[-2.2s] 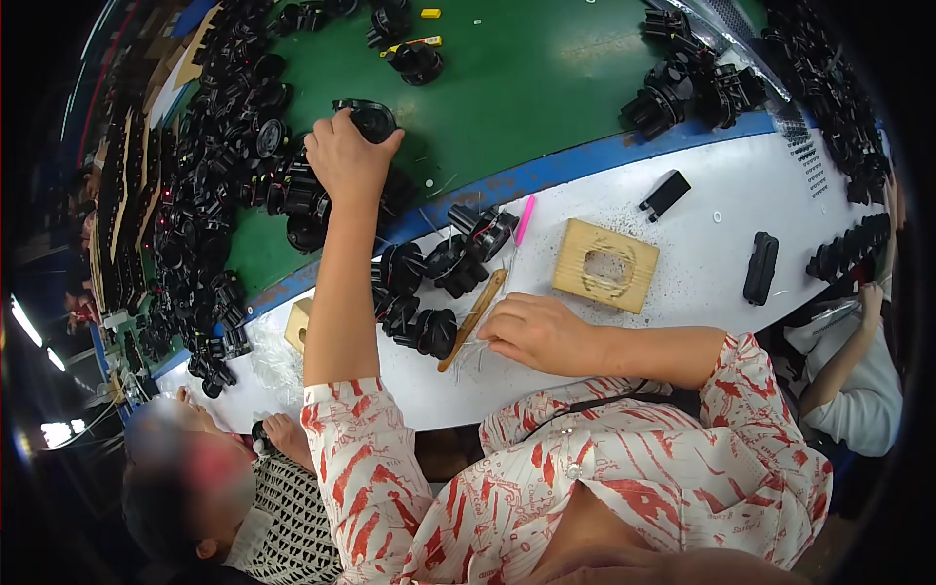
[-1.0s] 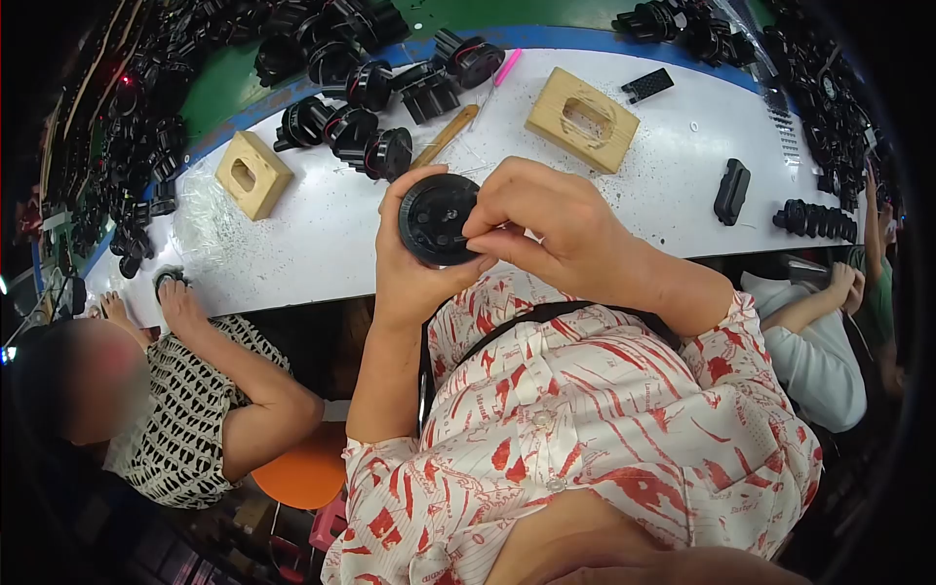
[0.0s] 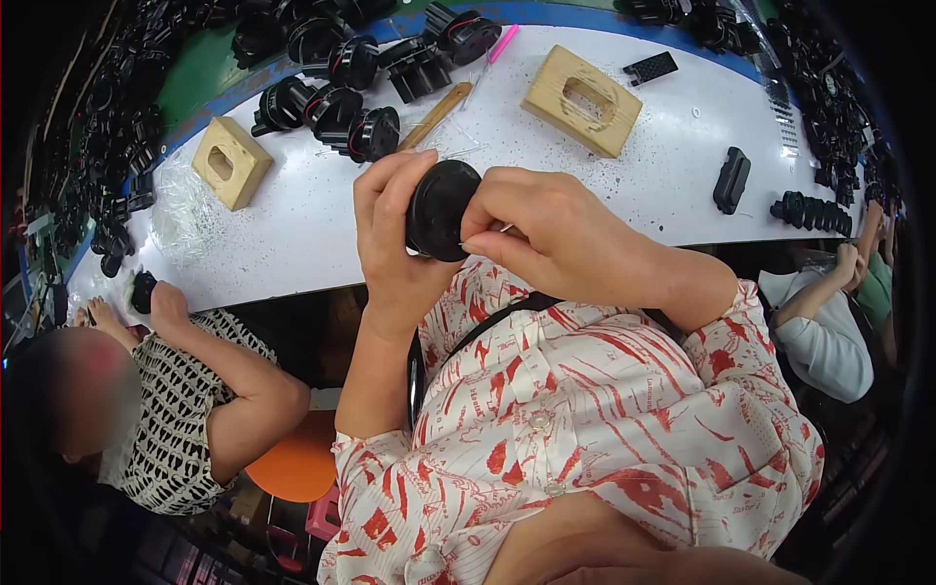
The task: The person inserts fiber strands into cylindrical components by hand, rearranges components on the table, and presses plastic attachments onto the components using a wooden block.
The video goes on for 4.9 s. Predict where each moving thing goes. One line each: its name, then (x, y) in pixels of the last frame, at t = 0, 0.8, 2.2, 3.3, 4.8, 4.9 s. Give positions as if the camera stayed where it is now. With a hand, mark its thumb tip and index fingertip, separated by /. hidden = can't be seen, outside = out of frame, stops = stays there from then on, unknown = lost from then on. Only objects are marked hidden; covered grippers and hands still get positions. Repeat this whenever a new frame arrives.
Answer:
black cylindrical component: (445, 211) (464, 218) (484, 230) (427, 249) (461, 253) (460, 253)
thin clear fiber strand: (464, 244) hidden (511, 253) (458, 253) (471, 275) (472, 274)
left hand: (479, 218)/(431, 153) (488, 229)/(450, 158) (509, 258)/(477, 166) (454, 286)/(422, 209) (495, 268)/(424, 201) (493, 265)/(421, 199)
right hand: (478, 249)/(479, 232) (507, 255)/(510, 241) (530, 245)/(530, 236) (473, 153)/(474, 144) (469, 232)/(470, 220) (467, 232)/(468, 220)

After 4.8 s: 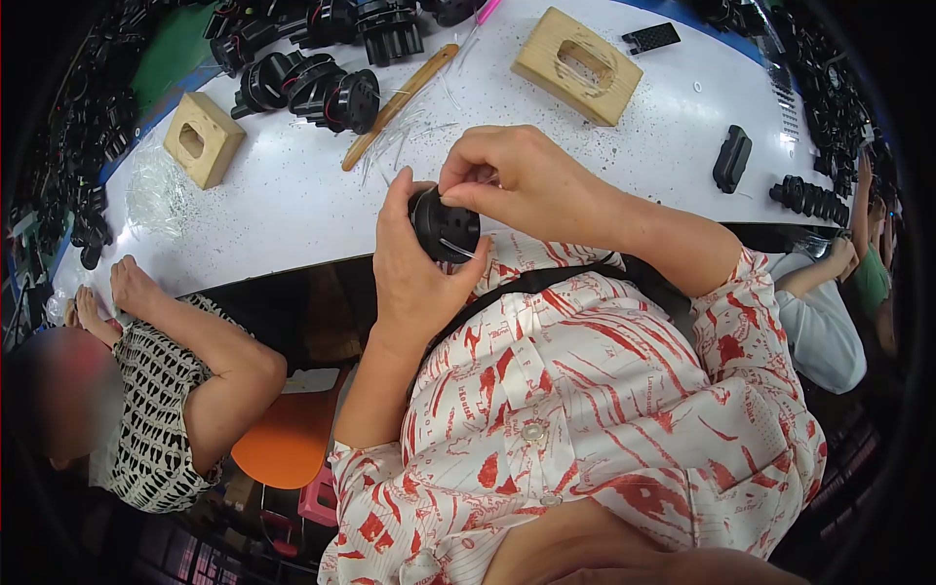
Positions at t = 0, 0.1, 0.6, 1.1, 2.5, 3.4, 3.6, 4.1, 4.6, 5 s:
black cylindrical component: (445, 225) (443, 225) (446, 228) (450, 221) (462, 225) (405, 228) (418, 216) (462, 148) (532, 113) (550, 115)
wooden block with oval hole: (578, 66) (578, 66) (578, 66) (578, 66) (578, 66) (578, 66) (575, 67) (573, 136) stops
flat black rectangular piece: (651, 38) (651, 38) (651, 38) (651, 38) (651, 38) (651, 38) (651, 38) (651, 38) (647, 30) (666, 71)
thin clear fiber strand: (456, 249) (457, 248) (453, 255) (473, 246) (492, 248) hidden hidden hidden hidden hidden
thin clear fiber strand: (442, 199) (441, 199) (447, 198) (457, 192) (478, 192) hidden hidden hidden hidden hidden
left hand: (482, 241)/(404, 168) (480, 239)/(400, 166) (487, 249)/(383, 164) (487, 239)/(375, 163) (484, 237)/(433, 177) (431, 261)/(390, 190) (441, 248)/(395, 178) (512, 174)/(441, 91) (570, 148)/(518, 56) (579, 146)/(531, 63)
right hand: (454, 201)/(454, 189) (451, 202)/(452, 189) (463, 197)/(462, 184) (472, 193)/(473, 182) (487, 202)/(486, 193) (500, 84)/(505, 65) (593, 63)/(606, 33) (587, 100)/(611, 45) (639, 27)/(664, 19) (653, 63)/(653, 49)

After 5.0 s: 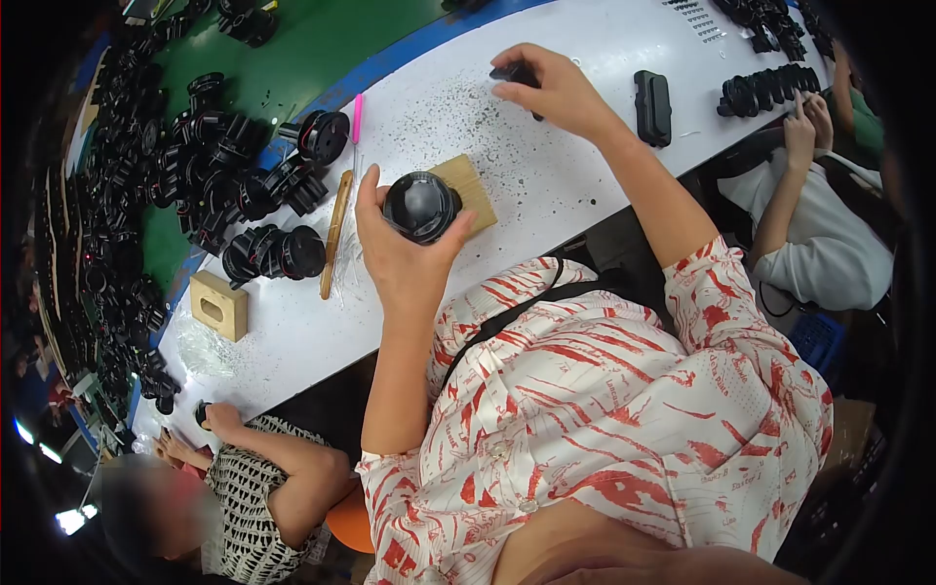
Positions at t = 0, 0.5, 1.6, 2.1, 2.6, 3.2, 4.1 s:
black cylindrical component: (420, 206) (439, 219) (472, 233) (473, 231) (473, 231) (468, 231) (464, 233)
flat black rectangular piece: (519, 79) (530, 161) (527, 228) (518, 239) (514, 232) (488, 211) hidden
left hand: (459, 215)/(382, 175) (426, 239)/(411, 208) (492, 251)/(454, 202) (482, 250)/(447, 200) stops
right hand: (499, 83)/(497, 66) (515, 170)/(501, 152) (516, 256)/(512, 210) (494, 267)/(525, 239) (484, 259)/(523, 243) (476, 245)/(495, 203) (493, 258)/(490, 247)

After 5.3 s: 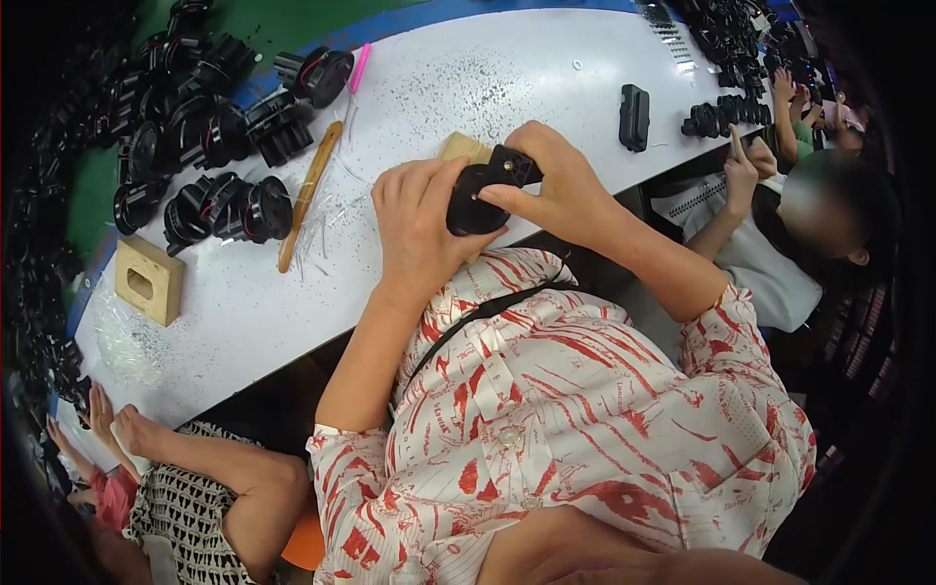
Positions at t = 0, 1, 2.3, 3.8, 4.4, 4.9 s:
black cylindrical component: (317, 75) (321, 49) (471, 202) (475, 204) stops
flat black rectangular piece: (513, 167) (536, 67) (524, 184) (536, 180) (527, 210) (513, 200)
left hand: (492, 223)/(466, 162) (327, 59)/(311, 19) (434, 236)/(436, 169) (468, 251)/(433, 176) (482, 230)/(461, 167) (485, 226)/(464, 168)
right hand: (492, 192)/(515, 171) (513, 45)/(500, 57) (501, 192)/(509, 185) (511, 206)/(529, 184) (512, 241)/(527, 209) (499, 229)/(532, 208)

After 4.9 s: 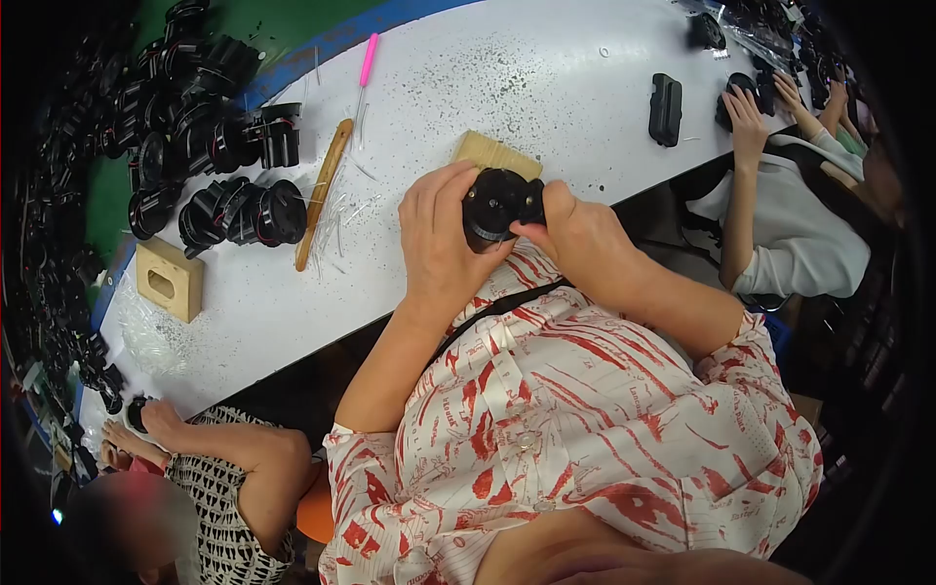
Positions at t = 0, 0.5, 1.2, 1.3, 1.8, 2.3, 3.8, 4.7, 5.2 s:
black cylindrical component: (494, 206) (489, 208) (484, 206) (482, 206) (493, 210) (538, 9) hidden hidden hidden
black cylindrical component: (279, 212) (279, 212) (279, 212) (279, 212) (279, 212) (279, 212) (514, 215) (489, 204) (470, 197)
flat black rectangular piece: (531, 203) (506, 189) (515, 182) (517, 181) (525, 176) (581, 20) (551, 173) (547, 158) (530, 166)
left hand: (501, 229)/(477, 171) (501, 231)/(476, 168) (500, 233)/(478, 168) (499, 231)/(477, 167) (510, 233)/(478, 171) (306, 243)/(250, 212) (508, 211)/(515, 183) (492, 229)/(457, 171) (488, 229)/(443, 165)
right hand: (515, 232)/(551, 211) (517, 213)/(534, 173) (519, 232)/(528, 220) (508, 236)/(519, 225) (506, 209)/(527, 175) outside/(546, 8) (534, 176)/(519, 172) (529, 183)/(524, 165) (505, 188)/(505, 169)

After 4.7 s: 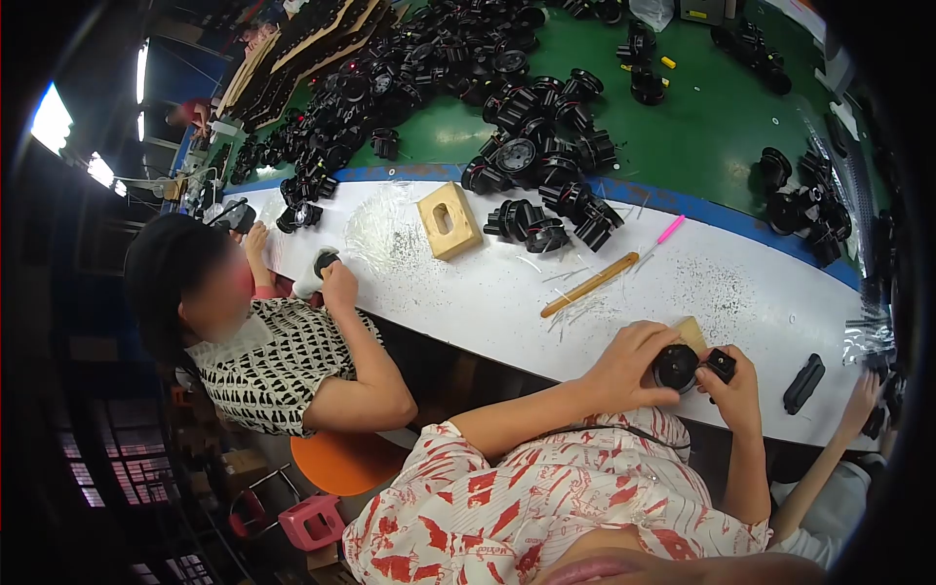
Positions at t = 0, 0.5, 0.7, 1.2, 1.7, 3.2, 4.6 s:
black cylindrical component: (674, 367) (666, 356) (652, 349) stops
flat black rectangular piece: (720, 366) (709, 362) (701, 369) outside hidden hidden (890, 259)
left hand: (667, 379)/(678, 333) (661, 382)/(673, 325) (632, 375)/(628, 315) (590, 370)/(572, 329) (578, 362)/(567, 331) (574, 353)/(576, 338) (579, 350)/(578, 342)
right hand: (701, 372)/(705, 361) (688, 365)/(695, 355) (680, 372)/(686, 359) outside outside unknown

